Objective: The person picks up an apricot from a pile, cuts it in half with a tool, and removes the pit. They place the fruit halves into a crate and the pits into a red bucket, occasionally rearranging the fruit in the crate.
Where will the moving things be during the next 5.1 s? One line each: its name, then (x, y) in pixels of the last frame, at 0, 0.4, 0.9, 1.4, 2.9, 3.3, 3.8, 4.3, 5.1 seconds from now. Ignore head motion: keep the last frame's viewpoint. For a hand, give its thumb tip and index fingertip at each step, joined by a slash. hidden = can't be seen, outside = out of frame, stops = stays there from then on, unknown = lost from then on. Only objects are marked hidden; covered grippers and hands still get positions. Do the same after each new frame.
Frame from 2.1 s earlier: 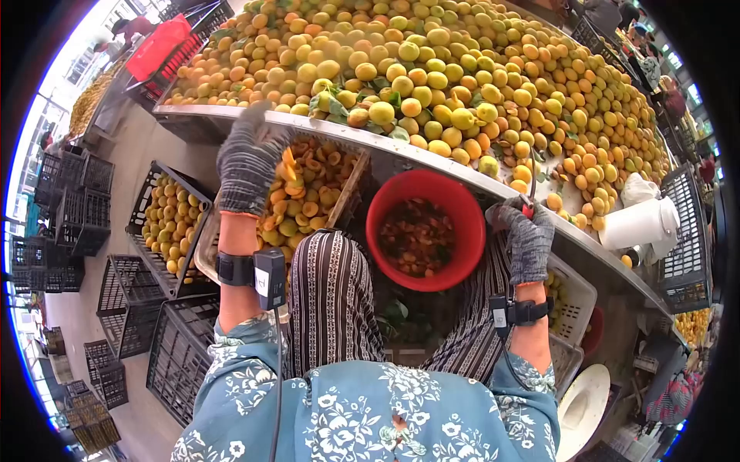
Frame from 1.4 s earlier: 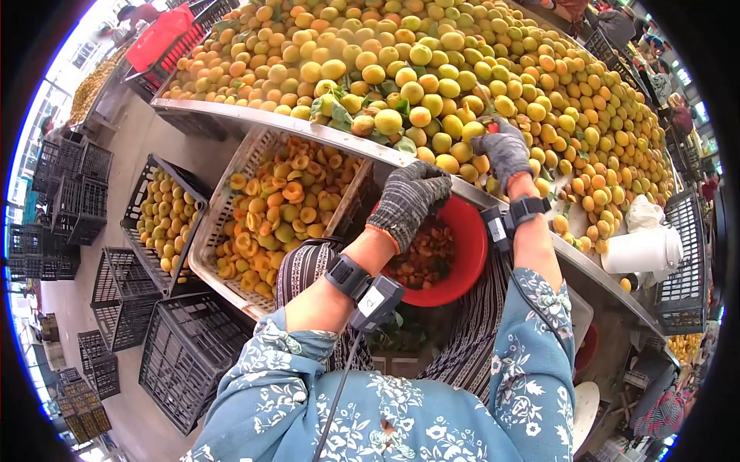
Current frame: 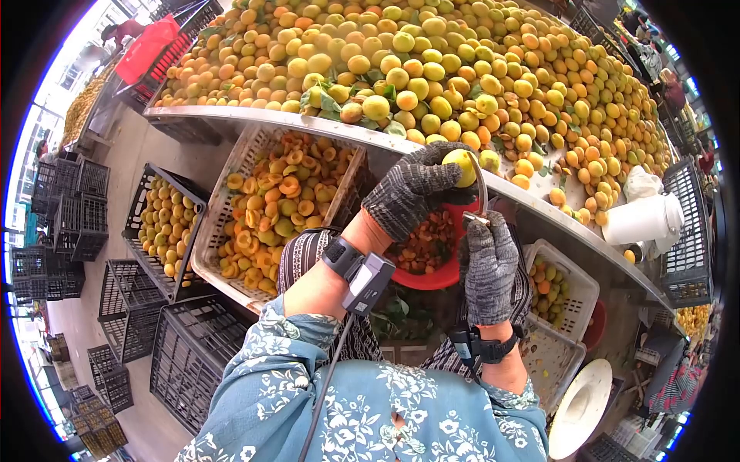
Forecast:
curved knife with red handle: (478, 216) (475, 206) (476, 202) (467, 207) (478, 194) (469, 206) (477, 195) (464, 204) (470, 211)
yellow-green apricot: (459, 167) (466, 179) (472, 183) (463, 173) (473, 178) (463, 171) (471, 177) (459, 176) (461, 177)
left hand: (459, 165)/(469, 154) (475, 180)/(476, 168) (473, 178)/(478, 178) (457, 161)/(465, 162) (465, 176)/(476, 176) (454, 159)/(462, 164) (470, 174)/(480, 181) (455, 170)/(460, 165) (469, 177)/(471, 173)
right hand: (474, 222)/(469, 219) (468, 210)/(461, 202) (473, 207)/(463, 198) (462, 212)/(457, 198) (474, 200)/(467, 191) (463, 215)/(457, 208) (473, 202)/(466, 194) (459, 210)/(448, 201) (467, 215)/(459, 205)

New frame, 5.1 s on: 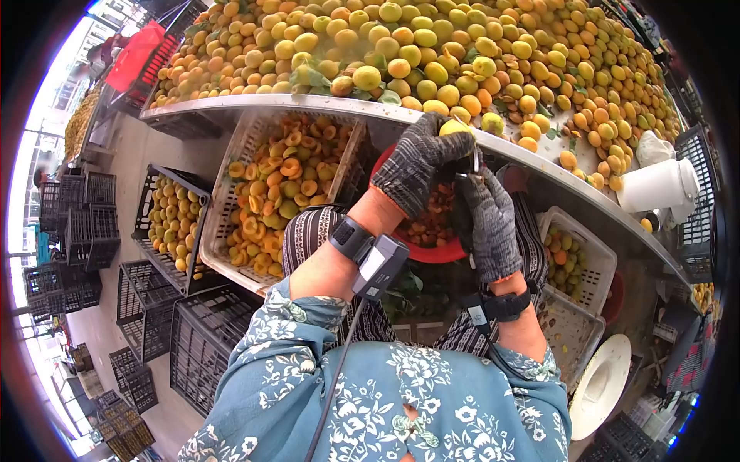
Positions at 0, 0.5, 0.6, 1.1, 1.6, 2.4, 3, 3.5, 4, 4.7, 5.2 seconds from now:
curved knife with red handle: (473, 174) (485, 186) (488, 192) (485, 184) (477, 181) (478, 173) (504, 158) (556, 171) (503, 182) (624, 162) (604, 161)
yellow-green apricot: (456, 134) (472, 142) (468, 147) (471, 144) (469, 160) (473, 163) (479, 175) (476, 173) (473, 182) (501, 199) (497, 205)
left hand: (466, 136)/(469, 132) (477, 148)/(486, 146) (476, 160)/(481, 144) (483, 159)/(484, 151) (477, 154)/(485, 149) (473, 150)/(479, 157) (480, 158)/(490, 162) (472, 159)/(493, 171) (475, 159)/(485, 153) (505, 222)/(519, 193) (510, 231)/(521, 191)
right hand: (470, 178)/(461, 169) (483, 185)/(477, 183) (486, 196)/(476, 190) (482, 189)/(473, 183) (468, 186)/(468, 175) (474, 186)/(465, 176) (482, 192)/(488, 153) (544, 187)/(527, 158) (484, 201)/(487, 169) (603, 149)/(580, 128) (561, 155)/(555, 132)

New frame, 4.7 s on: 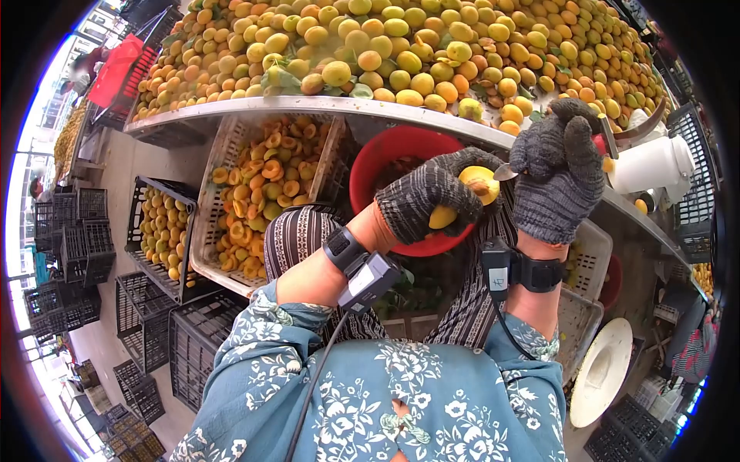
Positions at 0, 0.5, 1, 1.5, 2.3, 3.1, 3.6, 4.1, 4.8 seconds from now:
curved knife with red handle: (608, 139) (585, 139) (555, 124) (552, 131) (566, 141) (517, 125) (413, 43) (381, 38) (388, 75)
yellow-green apricot: (476, 187) (473, 194) (469, 200) (471, 202) (450, 176) (230, 157) hidden hidden hidden
yellow-orange apricot: (336, 73) (336, 73) (336, 73) (336, 73) (336, 73) (336, 73) (336, 73) (336, 73) (377, 88)
left hand: (481, 212)/(497, 179) (488, 221)/(499, 177) (481, 229)/(496, 188) (484, 229)/(499, 196) (465, 160)/(468, 169) (227, 114)/(229, 112) (431, 112)/(432, 111) (403, 116)/(402, 115) (357, 85)/(372, 86)
right hand: (583, 125)/(556, 104) (535, 135)/(527, 111) (522, 127)/(501, 117) (527, 131)/(505, 127) (530, 141)/(518, 130) (490, 135)/(494, 126) (410, 58)/(422, 50) (372, 58)/(377, 39) (366, 112)/(362, 64)

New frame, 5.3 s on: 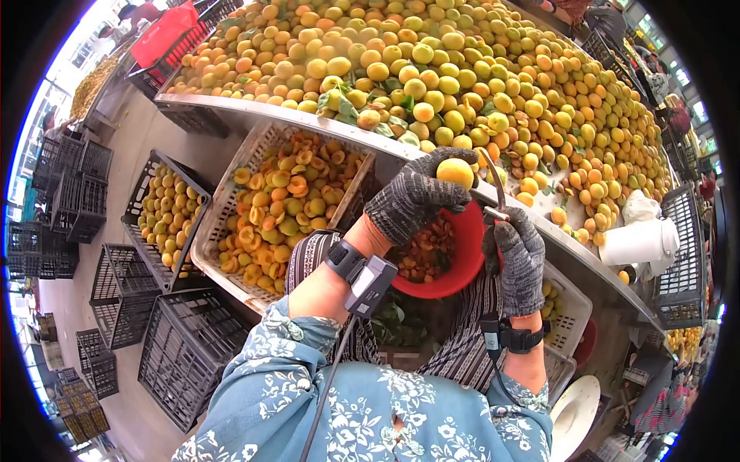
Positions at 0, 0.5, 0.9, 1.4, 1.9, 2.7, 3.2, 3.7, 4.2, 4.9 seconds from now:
curved knife with red handle: (497, 214) (483, 223) (473, 213) (476, 206) (463, 221) (468, 211) (477, 208) (468, 213) (477, 210) (471, 203)
yellow-orange apricot: (454, 174) (458, 181) (461, 181) (467, 184) (450, 168) (461, 179) (471, 189) (460, 189) (473, 193) (465, 187)
left hand: (465, 192)/(474, 158) (465, 188)/(477, 173) (462, 178)/(478, 171) (467, 172)/(480, 173) (449, 163)/(458, 164) (462, 173)/(471, 170) (472, 179)/(479, 180) (456, 168)/(471, 181) (472, 180)/(478, 176) (463, 168)/(473, 183)
right hand: (503, 221)/(493, 218) (487, 229)/(476, 227) (477, 216)/(468, 211) (476, 209)/(469, 201) (465, 229)/(456, 223) (467, 213)/(458, 206) (473, 212)/(462, 208) (462, 217)/(459, 201) (470, 216)/(463, 204) (463, 209)/(457, 198)

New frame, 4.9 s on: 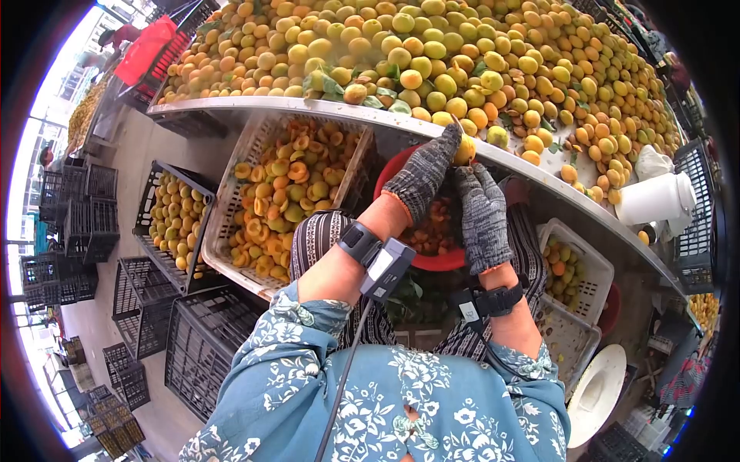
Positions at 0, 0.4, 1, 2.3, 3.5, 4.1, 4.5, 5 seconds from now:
curved knife with red handle: (469, 164) (468, 175) (457, 179) (503, 159) (545, 195) (610, 177) (575, 169) (548, 169)
yellow-orange apricot: (462, 149) (463, 163) (455, 154) (473, 174) (491, 205) (484, 205) (484, 207) (477, 215)
left hand: (455, 127)/(469, 143) (467, 139)/(471, 148) (450, 125)/(459, 137) (474, 147)/(480, 170) (480, 174)/(497, 185) (481, 168)/(496, 190) (482, 172)/(491, 188) (485, 222)/(492, 196)
right hand: (462, 171)/(454, 160) (462, 182)/(452, 175) (452, 184)/(452, 172) (483, 183)/(490, 161) (511, 219)/(504, 181) (586, 162)/(566, 149) (531, 157)/(528, 144) (498, 159)/(505, 150)

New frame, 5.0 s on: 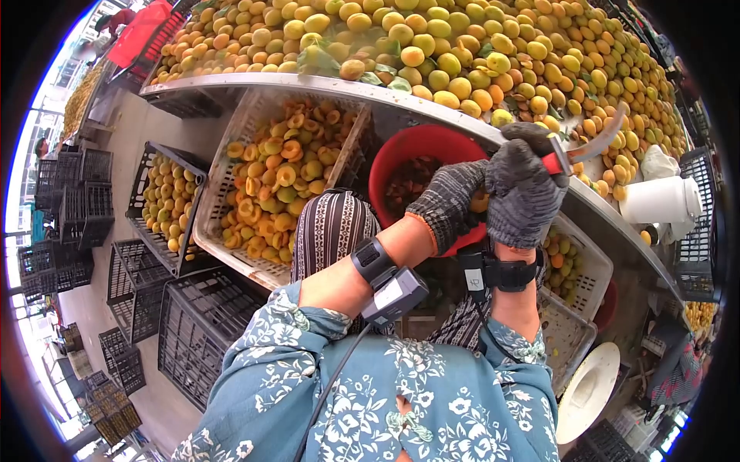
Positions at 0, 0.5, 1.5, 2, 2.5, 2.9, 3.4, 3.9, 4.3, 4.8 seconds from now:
curved knife with red handle: (560, 157) (566, 152) (560, 142) (553, 145) (562, 142) (545, 158) (459, 182) (513, 161) (505, 181) (487, 218)
yellow-orange apricot: (479, 201) (477, 189) (468, 188) (471, 201) (471, 197) (469, 174) (460, 163) (451, 154) hidden hidden
left hand: (486, 209)/(495, 182) (482, 170)/(482, 165) (486, 192)/(489, 173) (490, 202)/(494, 185) (494, 202)/(499, 176) (464, 142)/(477, 156) (464, 180)/(462, 179) (437, 136)/(443, 138) (260, 101)/(269, 95) (252, 68)/(255, 43)
right hand: (505, 142)/(513, 132) (557, 138)/(535, 129) (536, 134)/(518, 127) (519, 140)/(514, 131) (548, 138)/(525, 130) (507, 161)/(507, 147) (461, 185)/(462, 169) (490, 153)/(485, 150) (475, 190)/(482, 171) (460, 239)/(464, 214)

